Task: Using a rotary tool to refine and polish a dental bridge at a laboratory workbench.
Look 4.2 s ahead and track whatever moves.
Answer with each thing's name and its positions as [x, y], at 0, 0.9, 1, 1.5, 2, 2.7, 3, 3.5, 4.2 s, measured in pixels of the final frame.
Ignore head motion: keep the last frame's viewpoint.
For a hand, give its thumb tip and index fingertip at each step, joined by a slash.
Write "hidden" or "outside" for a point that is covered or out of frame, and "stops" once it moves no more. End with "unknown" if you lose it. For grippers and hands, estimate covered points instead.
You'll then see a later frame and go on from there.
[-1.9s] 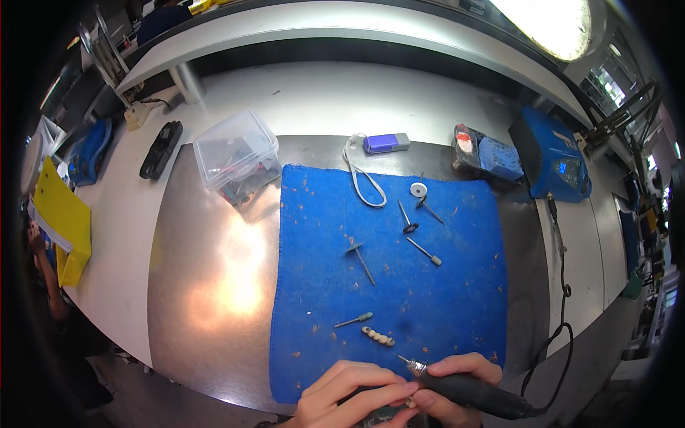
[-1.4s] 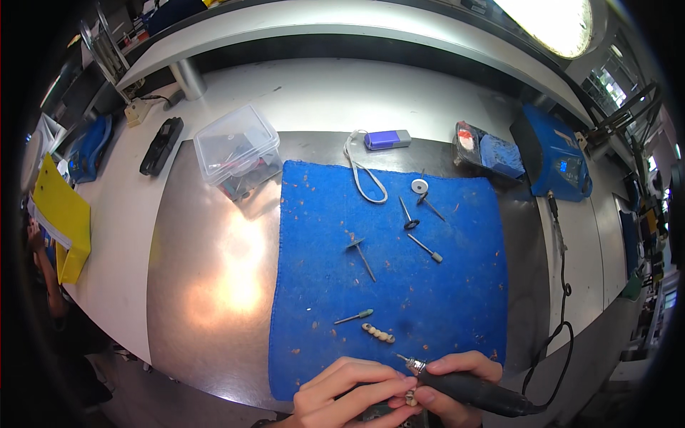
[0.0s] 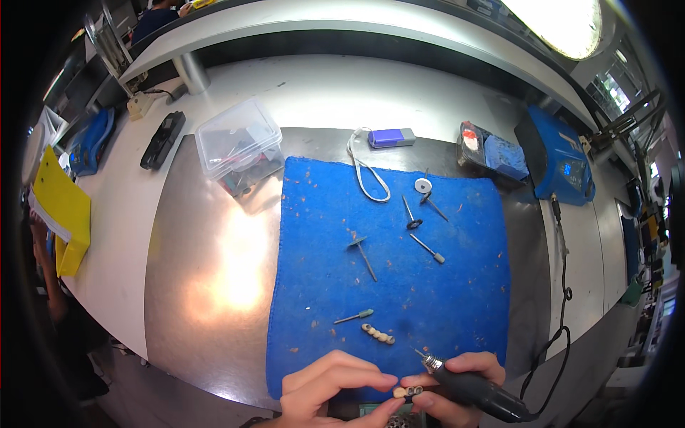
left hand: [391, 397]/[387, 379] [388, 399]/[384, 385] [388, 399]/[384, 386] [386, 400]/[382, 386] [388, 396]/[383, 383] [393, 401]/[386, 387] [393, 401]/[386, 386] [404, 416]/[401, 402] [402, 405]/[402, 380]

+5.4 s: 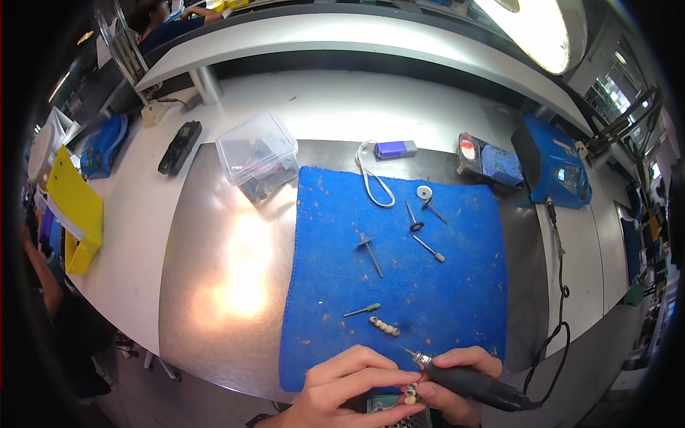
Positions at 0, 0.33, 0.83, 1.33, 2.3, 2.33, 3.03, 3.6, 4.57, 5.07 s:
black rotary handpiece: [474, 385] [483, 384] [492, 397] [485, 400] [481, 398] [480, 398] [479, 398] stops
left hand: [413, 404]/[414, 374] [404, 402]/[405, 372] [398, 404]/[406, 379] [399, 401]/[404, 377] [397, 401]/[399, 376] [398, 402]/[401, 376] [397, 405]/[398, 379] [401, 405]/[403, 377] unknown
right hand: [412, 388]/[428, 361] [440, 380]/[444, 359] [472, 408]/[460, 379] [451, 406]/[444, 385] [440, 405]/[437, 384] [441, 405]/[437, 385] [438, 407]/[436, 384] [435, 408]/[434, 385] stops

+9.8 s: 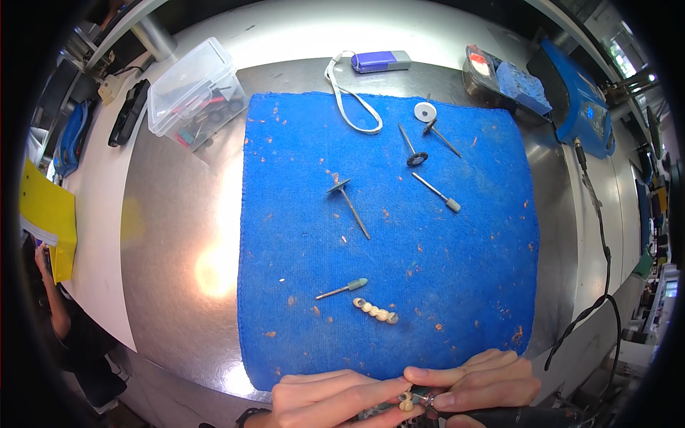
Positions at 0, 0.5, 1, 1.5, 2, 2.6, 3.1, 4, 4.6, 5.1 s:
black rotary handpiece: [499, 416] [498, 416] [497, 417] [497, 416] [498, 417] [496, 416] [497, 416] [497, 416] [497, 415] [520, 400]
right hand: [446, 426]/[441, 399] [445, 426]/[441, 401] [445, 425]/[441, 399] [442, 427]/[438, 400] [445, 427]/[439, 399] [445, 425]/[438, 398] [445, 427]/[439, 397] [447, 424]/[441, 399] [447, 424]/[441, 398] [477, 410]/[462, 370]

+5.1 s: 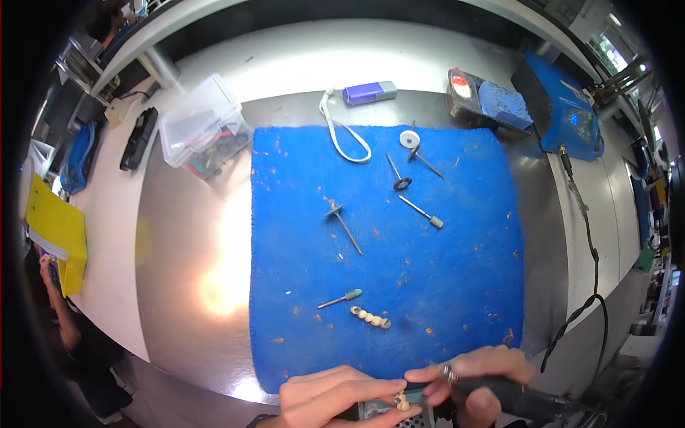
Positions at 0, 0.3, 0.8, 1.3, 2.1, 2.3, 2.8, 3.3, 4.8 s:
black rotary handpiece: [500, 394] [478, 395] [483, 386] [483, 387] [501, 404] [493, 414] [487, 411] [498, 400] [483, 414]
ivory and metal dental bridge: [401, 400] [390, 395] [406, 402] [405, 403] [393, 392] [395, 393] [387, 392] [394, 395] hidden
left hand: [404, 409]/[396, 383] [405, 396]/[390, 385] [404, 405]/[394, 401] [404, 405]/[403, 393] [385, 398]/[389, 372] [388, 399]/[393, 373] [385, 397]/[387, 372] [389, 399]/[395, 375] unknown
right hand: [458, 403]/[443, 368] [395, 394]/[398, 366] [403, 384]/[413, 354] [402, 392]/[417, 359] [485, 408]/[460, 383] [437, 427]/[414, 410] outside/[429, 403] [473, 417]/[457, 396] [428, 421]/[421, 413]

